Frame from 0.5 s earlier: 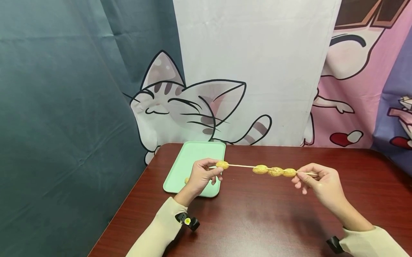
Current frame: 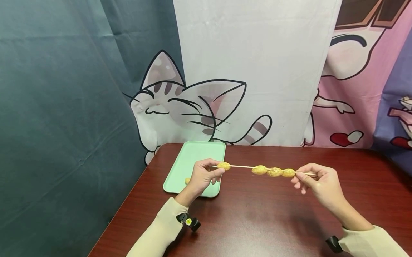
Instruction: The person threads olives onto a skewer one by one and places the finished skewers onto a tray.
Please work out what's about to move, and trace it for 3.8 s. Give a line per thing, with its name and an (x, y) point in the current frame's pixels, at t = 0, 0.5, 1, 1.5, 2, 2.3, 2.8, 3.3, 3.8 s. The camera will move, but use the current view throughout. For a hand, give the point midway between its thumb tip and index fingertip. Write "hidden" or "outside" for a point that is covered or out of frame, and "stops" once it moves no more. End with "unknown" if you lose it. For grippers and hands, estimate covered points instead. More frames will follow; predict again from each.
wooden skewer with olives: (270, 171) (270, 170) (270, 168) (284, 163) (276, 166) stops
yellow-green olive: (223, 166) (224, 164) (223, 163) (213, 157) (220, 159) (221, 159) (221, 159) (223, 163) (226, 165)
left hand: (224, 168) (225, 167) (223, 165) (211, 155) (219, 158) (222, 160) (221, 162) (223, 164) (226, 168)
right hand: (297, 175) (298, 173) (298, 171) (313, 168) (305, 169) stops

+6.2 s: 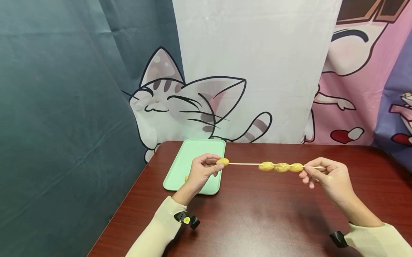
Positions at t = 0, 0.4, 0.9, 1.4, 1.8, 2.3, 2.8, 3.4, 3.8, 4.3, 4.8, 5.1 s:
yellow-green olive: (223, 162) (223, 161) (223, 162) (223, 163) (224, 164) (224, 166) (224, 166) (223, 165) (213, 157) (216, 160) (217, 162) (219, 164)
left hand: (223, 162) (223, 164) (222, 164) (222, 164) (222, 165) (224, 167) (223, 168) (221, 166) (212, 157) (216, 161) (217, 162) (220, 166)

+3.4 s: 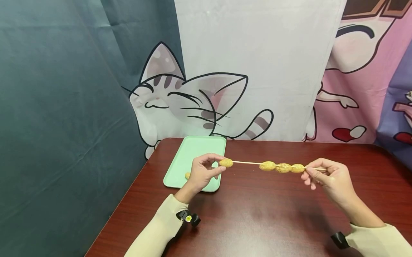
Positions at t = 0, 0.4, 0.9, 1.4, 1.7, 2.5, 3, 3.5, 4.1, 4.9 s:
yellow-green olive: (226, 163) (215, 154) (218, 157) (219, 159) (221, 162) (222, 164) (222, 164) (222, 166) (225, 169) (228, 174)
left hand: (224, 164) (215, 155) (218, 159) (220, 160) (222, 164) (221, 166) (222, 166) (222, 168) (225, 170) (230, 176)

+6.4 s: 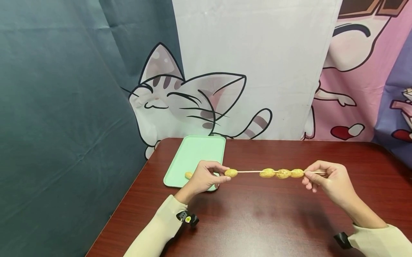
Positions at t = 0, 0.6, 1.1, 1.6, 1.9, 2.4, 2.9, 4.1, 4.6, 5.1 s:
wooden skewer with olives: (277, 173) (277, 173) (276, 173) (276, 173) (276, 173) (276, 172) (275, 170) (295, 148) (289, 159) (292, 161)
yellow-green olive: (231, 173) (232, 173) (232, 173) (234, 173) (236, 173) (238, 172) (240, 170) (236, 163) (236, 159) (235, 158)
left hand: (229, 176) (230, 176) (231, 176) (233, 177) (235, 176) (237, 175) (238, 173) (236, 167) (234, 161) (233, 160)

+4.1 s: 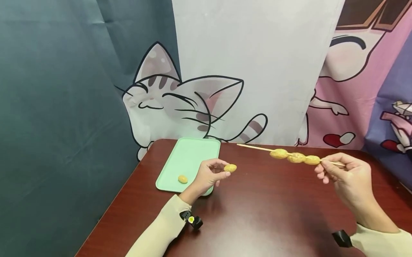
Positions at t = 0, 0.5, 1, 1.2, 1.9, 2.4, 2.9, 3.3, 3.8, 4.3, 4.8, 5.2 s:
wooden skewer with olives: (290, 156) (284, 166) (287, 168) (286, 168) (279, 171) (277, 171) (275, 172) (270, 173) (267, 172) (267, 169) (272, 167) (274, 167)
yellow-green olive: (230, 168) (230, 164) (229, 163) (230, 163) (232, 167) (233, 167) (236, 168) (237, 169) (240, 168) (241, 168) (246, 165) (248, 166)
left hand: (230, 172) (229, 166) (227, 165) (228, 164) (230, 168) (232, 168) (235, 169) (236, 170) (239, 170) (242, 170) (229, 163) (192, 165)
right hand: (321, 163) (316, 171) (318, 172) (317, 171) (308, 176) (306, 177) (304, 178) (300, 179) (296, 179) (297, 174) (299, 170) (302, 171)

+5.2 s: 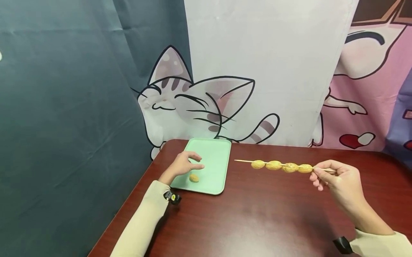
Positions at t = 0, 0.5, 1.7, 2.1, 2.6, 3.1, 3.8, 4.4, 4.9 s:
wooden skewer with olives: (285, 166) (281, 167) (288, 170) (289, 170) (292, 170) (295, 168) stops
yellow-green olive: (258, 165) (256, 165) (262, 169) (262, 168) (264, 167) stops
yellow-green olive: (194, 178) (194, 177) (226, 162) (229, 160) (234, 163) stops
left hand: (203, 164) (193, 180) (224, 163) (229, 161) (232, 162) (237, 165) (233, 160) (234, 163) (234, 164)
right hand: (315, 171) (310, 170) (320, 174) (321, 174) (325, 174) (329, 172) (331, 174) (329, 173) (327, 173)

